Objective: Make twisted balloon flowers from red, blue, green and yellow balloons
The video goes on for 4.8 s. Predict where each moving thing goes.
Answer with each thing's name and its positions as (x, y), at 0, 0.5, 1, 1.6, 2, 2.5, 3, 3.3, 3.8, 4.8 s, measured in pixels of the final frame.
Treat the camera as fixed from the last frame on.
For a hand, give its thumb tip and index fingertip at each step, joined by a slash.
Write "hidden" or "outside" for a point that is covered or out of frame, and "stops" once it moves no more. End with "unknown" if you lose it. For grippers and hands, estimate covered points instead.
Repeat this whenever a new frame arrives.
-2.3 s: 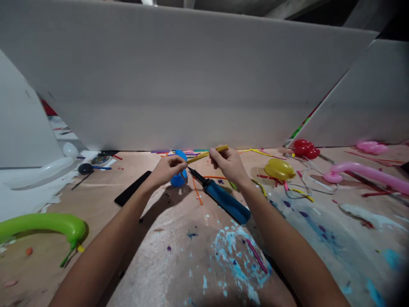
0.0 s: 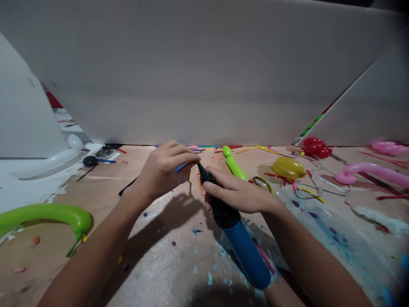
long yellow balloon: (190, 174) (179, 198) (183, 202) (197, 199) (198, 195) (200, 206) (199, 206) (201, 206) (209, 192) (207, 188)
blue and black balloon pump: (235, 235) (217, 265) (208, 274) (216, 279) (219, 281) (221, 286) (221, 286) (221, 286) (218, 285) (218, 280)
left hand: (193, 162)/(201, 161) (193, 176)/(200, 179) (189, 183)/(193, 191) (200, 185)/(207, 189) (202, 186)/(207, 181) (207, 189)/(208, 195) (204, 189)/(207, 196) (203, 195)/(209, 197) (203, 195)/(204, 200) (210, 187)/(205, 202)
right hand: (201, 185)/(199, 189) (193, 203)/(194, 206) (192, 224)/(192, 215) (215, 194)/(213, 194) (219, 194)/(223, 194) (221, 197)/(231, 202) (219, 196)/(230, 205) (222, 200)/(233, 209) (222, 201)/(230, 210) (223, 199)/(225, 204)

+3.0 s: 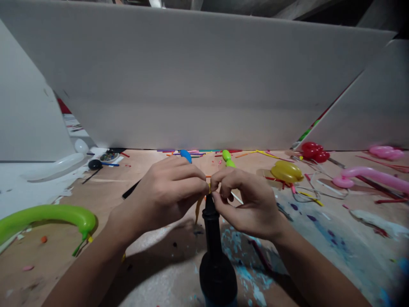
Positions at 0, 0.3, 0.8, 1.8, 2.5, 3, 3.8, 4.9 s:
long yellow balloon: (199, 204) (200, 203) (207, 191) (206, 188) (227, 191) (226, 192) (227, 191) (242, 197)
blue and black balloon pump: (217, 273) (217, 273) (215, 273) (215, 271) (208, 266) (208, 262) (204, 271) (205, 266)
left hand: (203, 189)/(206, 195) (202, 194)/(207, 195) (202, 194)/(203, 198) (208, 187)/(205, 201) (225, 191)/(232, 198) (227, 196)/(229, 202) (228, 199)/(230, 207) (228, 199)/(231, 204)
right hand: (217, 195)/(226, 202) (219, 199)/(229, 206) (220, 200)/(226, 207) (221, 199)/(222, 203) (225, 166)/(226, 164) (222, 166)/(222, 164) (227, 190)/(229, 192) (226, 192)/(229, 200)

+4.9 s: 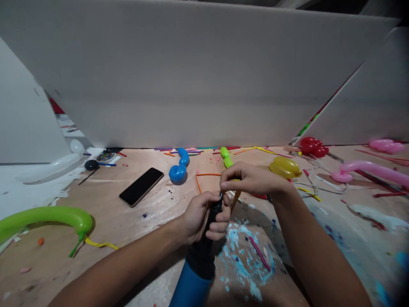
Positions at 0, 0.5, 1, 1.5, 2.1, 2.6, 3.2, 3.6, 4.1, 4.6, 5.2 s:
left hand: (223, 198)/(226, 203) (223, 202)/(225, 203) (223, 205)/(225, 203) (220, 202)/(225, 204) (225, 204)/(227, 203) (223, 188)/(215, 193) (220, 193)/(215, 191) (227, 207)/(225, 196) (225, 207)/(225, 196) (226, 211)/(224, 198) (224, 213)/(224, 199)
right hand: (220, 191)/(225, 198) (220, 190)/(223, 195) (219, 189)/(221, 196) (221, 193)/(218, 199) (223, 188)/(220, 190) (221, 188)/(216, 187) (222, 179)/(222, 183) (219, 176)/(230, 185) (219, 170)/(235, 182) (218, 173)/(233, 192) (213, 178)/(225, 198)

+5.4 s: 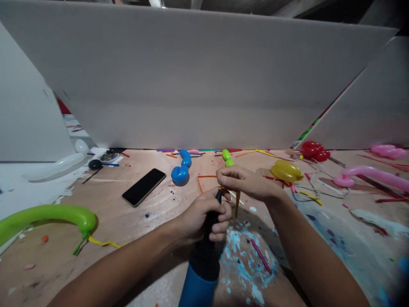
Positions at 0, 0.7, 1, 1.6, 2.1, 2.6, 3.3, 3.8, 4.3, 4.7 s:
long yellow balloon: (238, 194) (231, 185) (231, 183) (239, 188) (218, 188) (214, 187) (216, 191) (223, 197) (206, 191) (186, 146)
blue and black balloon pump: (203, 269) (203, 270) (204, 270) (209, 272) (141, 208) (132, 213) (134, 215) (144, 217) (148, 232) (191, 230)
left hand: (228, 213)/(226, 200) (225, 210)/(225, 201) (225, 210)/(225, 205) (232, 213)/(236, 216) (205, 197)/(203, 191) (196, 197)/(195, 189) (195, 200)/(194, 195) (202, 203)/(199, 197) (197, 165)/(197, 182) (184, 147)/(190, 149)
right hand: (217, 181)/(226, 193) (221, 195)/(221, 193) (220, 191)/(221, 190) (226, 198)/(222, 203) (207, 194)/(200, 189) (205, 190)/(203, 189) (208, 194)/(203, 193) (205, 197)/(203, 198) (221, 180)/(219, 173) (188, 222)/(184, 226)

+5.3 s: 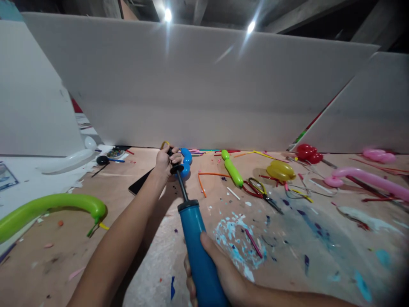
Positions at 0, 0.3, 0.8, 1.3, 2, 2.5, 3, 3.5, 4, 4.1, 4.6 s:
long yellow balloon: (165, 142) (160, 139) (168, 137) (164, 142) (153, 131) (148, 138) (148, 142) (139, 133) (133, 131) (132, 131) (148, 117)
blue and black balloon pump: (194, 232) (193, 241) (194, 217) (189, 233) (193, 235) (190, 228) (189, 215) (189, 204) (183, 205) (184, 197) (200, 206)
left hand: (171, 145)/(171, 148) (170, 149)/(172, 150) (177, 153)/(179, 155) (172, 152)/(172, 154) (163, 148)/(161, 150) (168, 150)/(166, 152) (176, 152)/(175, 154) (175, 153)/(174, 155) (168, 147)/(167, 148) (169, 149)/(169, 151) (181, 149)/(183, 152)
right hand: (202, 226)/(186, 242) (208, 249)/(188, 263) (195, 203)/(185, 219) (193, 221)/(181, 246) (197, 229)/(188, 244) (194, 215)/(182, 242) (190, 201)/(181, 221) (187, 191)/(182, 202) (182, 191)/(175, 201) (182, 184)/(177, 185) (187, 188)/(188, 177)

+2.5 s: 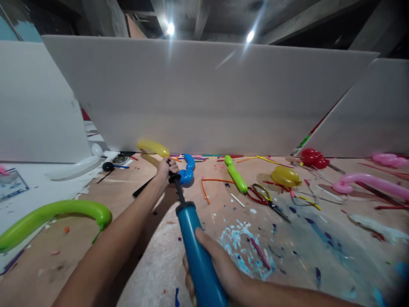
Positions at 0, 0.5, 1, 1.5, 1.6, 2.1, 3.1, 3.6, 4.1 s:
long yellow balloon: (152, 146) (153, 150) (144, 142) (139, 140) (137, 139) (153, 126) (210, 133) (228, 106) (228, 106)
blue and black balloon pump: (194, 237) (192, 223) (192, 211) (187, 212) (187, 204) (202, 213) (231, 193) stops
left hand: (171, 158)/(170, 159) (179, 159)/(178, 161) (178, 160)/(177, 162) (171, 154)/(170, 156) (172, 156)/(172, 158) (184, 156)/(186, 159) (201, 174)/(199, 180) (201, 173)/(201, 178) (194, 168)/(193, 174)
right hand: (198, 224)/(186, 251) (193, 209)/(185, 230) (190, 198)/(185, 210) (186, 198)/(179, 208) (186, 191)/(181, 192) (191, 196)/(191, 184) unknown

